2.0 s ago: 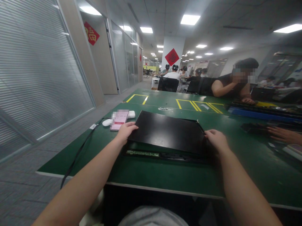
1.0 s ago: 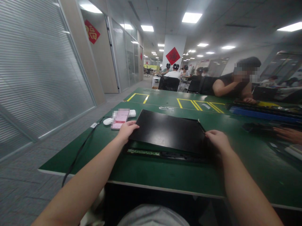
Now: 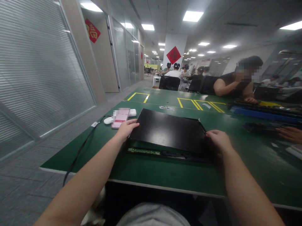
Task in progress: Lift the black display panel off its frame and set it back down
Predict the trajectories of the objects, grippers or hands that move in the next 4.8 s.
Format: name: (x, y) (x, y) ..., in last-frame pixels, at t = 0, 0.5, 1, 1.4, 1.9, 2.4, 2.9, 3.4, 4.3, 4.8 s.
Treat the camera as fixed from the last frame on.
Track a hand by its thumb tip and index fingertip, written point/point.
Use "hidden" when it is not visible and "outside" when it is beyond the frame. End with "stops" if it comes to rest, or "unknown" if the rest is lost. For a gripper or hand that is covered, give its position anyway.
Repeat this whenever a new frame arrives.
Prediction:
left hand: (141, 125)/(139, 121) (140, 129)/(140, 129) (139, 130)/(139, 131) (139, 131)/(138, 130) (140, 132)/(140, 128) (149, 148)/(154, 139) (149, 149)/(155, 141) (148, 149)/(155, 142) (149, 148)/(156, 142) (135, 130)/(138, 129)

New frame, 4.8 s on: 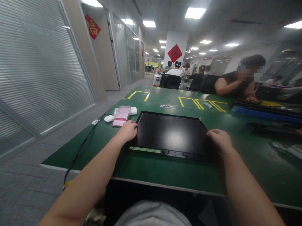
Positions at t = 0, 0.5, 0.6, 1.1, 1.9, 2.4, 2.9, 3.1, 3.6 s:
left hand: (136, 128)/(138, 128) (133, 129)/(139, 127) (133, 130)/(139, 127) (138, 127)/(140, 126) (137, 124)/(139, 118) (137, 123)/(138, 117) (141, 121)/(139, 117) (141, 123)/(141, 119) (138, 126)/(141, 119)

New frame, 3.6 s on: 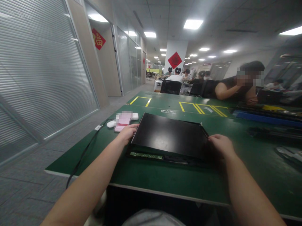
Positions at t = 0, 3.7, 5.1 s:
black display panel: (173, 134) (227, 132) hidden
left hand: (139, 132)/(142, 125) (147, 139)/(148, 133) (149, 139)/(148, 134)
right hand: (211, 139)/(209, 140) (239, 142)/(243, 142) unknown

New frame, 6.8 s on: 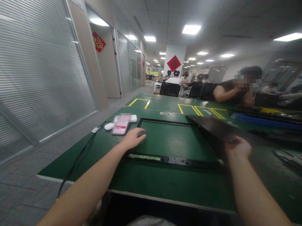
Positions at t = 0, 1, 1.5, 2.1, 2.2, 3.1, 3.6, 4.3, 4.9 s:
black display panel: (216, 129) (173, 128) (167, 129) (169, 131) stops
left hand: (146, 136)/(146, 133) (133, 122)/(134, 121) (130, 123)/(133, 119) (134, 126)/(137, 120) (135, 126)/(139, 120) (138, 128)/(141, 122) stops
right hand: (233, 137)/(237, 136) (212, 135)/(211, 133) (208, 137)/(206, 136) (210, 138)/(209, 138) (210, 138)/(209, 138) (212, 138)/(211, 139) (211, 139)/(209, 139) stops

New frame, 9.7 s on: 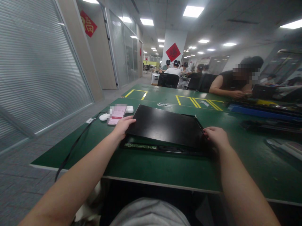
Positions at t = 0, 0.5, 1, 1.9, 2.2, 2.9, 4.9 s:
black display panel: (167, 125) (167, 126) (167, 129) (167, 129) (167, 130) (167, 132) (164, 135)
left hand: (137, 121)/(136, 116) (137, 123)/(137, 118) (137, 126)/(135, 124) (135, 127)/(135, 128) (135, 127)/(135, 128) (140, 136)/(143, 127) unknown
right hand: (205, 131)/(203, 131) (205, 131)/(203, 131) (206, 131)/(203, 131) (205, 130)/(204, 130) (205, 130)/(203, 130) (205, 131)/(203, 131) (201, 135)/(197, 137)

